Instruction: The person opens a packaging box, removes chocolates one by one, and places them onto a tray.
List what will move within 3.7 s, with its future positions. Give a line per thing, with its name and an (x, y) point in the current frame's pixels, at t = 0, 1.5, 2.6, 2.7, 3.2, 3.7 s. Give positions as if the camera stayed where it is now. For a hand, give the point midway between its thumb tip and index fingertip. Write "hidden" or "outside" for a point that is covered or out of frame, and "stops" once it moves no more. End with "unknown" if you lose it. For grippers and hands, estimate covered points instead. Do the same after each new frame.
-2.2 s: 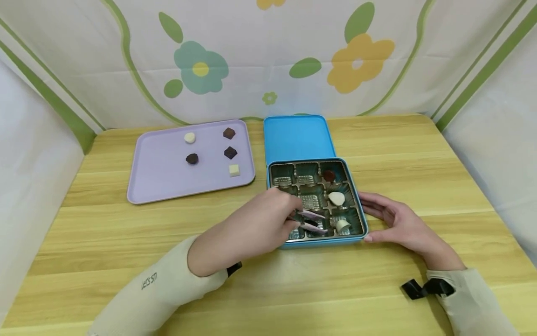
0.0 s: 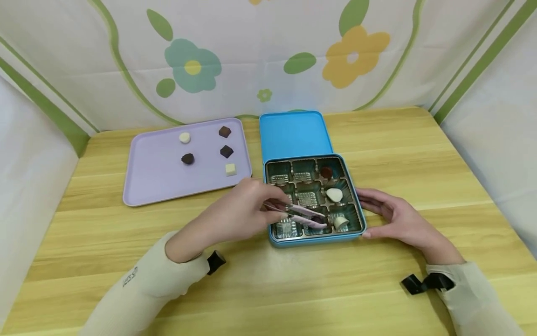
pink-tipped metal tongs: (292, 212) (217, 198) (154, 190) (151, 188) (150, 186) (147, 184)
round dark chocolate: (319, 220) (260, 190) (194, 180) (193, 178) stops
left hand: (288, 215) (206, 203) (144, 195) (141, 194) (140, 192) (140, 188)

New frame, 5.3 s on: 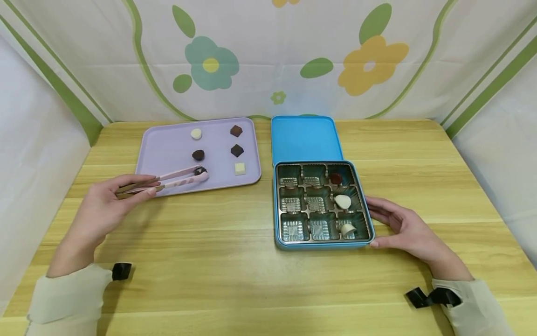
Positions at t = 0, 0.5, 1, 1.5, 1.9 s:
pink-tipped metal tongs: (159, 183) (152, 181) (150, 179) (240, 164) (303, 164)
left hand: (153, 185) (144, 186) (142, 182) (233, 169) (298, 165)

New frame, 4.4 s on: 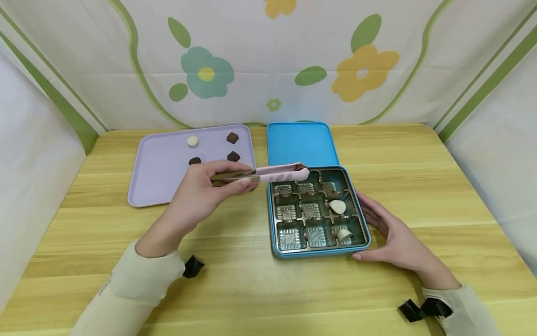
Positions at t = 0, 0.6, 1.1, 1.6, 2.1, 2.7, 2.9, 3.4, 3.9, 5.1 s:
pink-tipped metal tongs: (256, 175) (243, 177) (243, 178) (238, 175) (166, 157) (131, 158) (134, 161) (129, 157) stops
round reddish-brown chocolate: (299, 167) (286, 166) (285, 166) (285, 164) (210, 137) (163, 136) (167, 142) (166, 143) (164, 141) (157, 141)
left hand: (250, 179) (234, 180) (233, 181) (227, 178) (155, 161) (123, 160) stops

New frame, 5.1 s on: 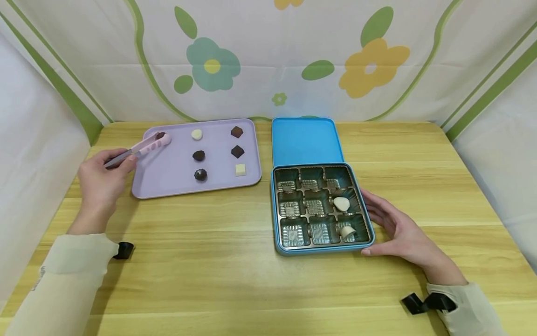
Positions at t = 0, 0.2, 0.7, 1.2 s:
pink-tipped metal tongs: (134, 151) (134, 152) (131, 152) (139, 140)
left hand: (128, 154) (127, 155) (121, 155) (134, 145)

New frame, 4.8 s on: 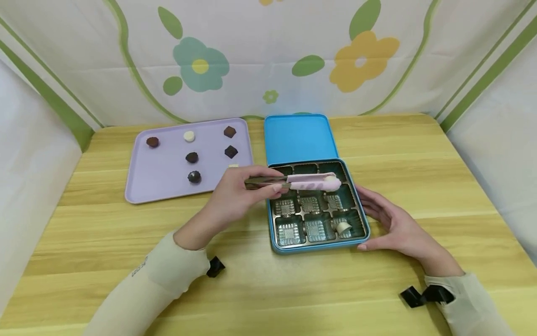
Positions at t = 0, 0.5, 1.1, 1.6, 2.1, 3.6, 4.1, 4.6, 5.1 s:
pink-tipped metal tongs: (289, 182) (264, 180) (237, 174) (182, 167) (127, 175) (119, 175) (119, 178) (113, 181) (179, 176)
white heart-shaped chocolate: (332, 179) (309, 170) (284, 159) (228, 143) (165, 155) (154, 159) (154, 161) stops
left hand: (282, 184) (253, 183) (223, 179) (169, 171) (116, 181) (112, 181) (112, 184) (104, 185) (170, 180)

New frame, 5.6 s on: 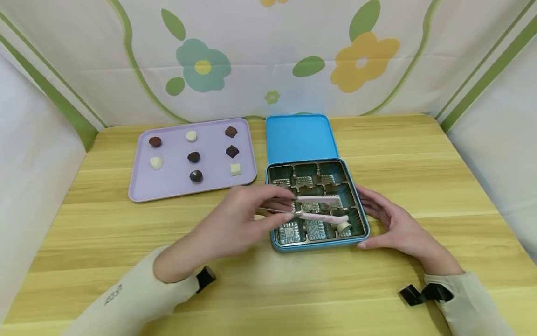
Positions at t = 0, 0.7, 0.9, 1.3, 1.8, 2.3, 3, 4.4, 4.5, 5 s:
pink-tipped metal tongs: (299, 207) (338, 221) (337, 222) (329, 219) (299, 204) (267, 193) (218, 185) (113, 191) (112, 194) (110, 197)
white cup-shaped chocolate: (343, 226) (343, 226) (346, 225) (348, 224) (338, 207) (308, 187) (261, 169) (161, 176) (159, 179) (157, 183)
left hand: (292, 212) (333, 228) (333, 228) (329, 220) (296, 207) (258, 195) (209, 189) (100, 197) (98, 200) (95, 204)

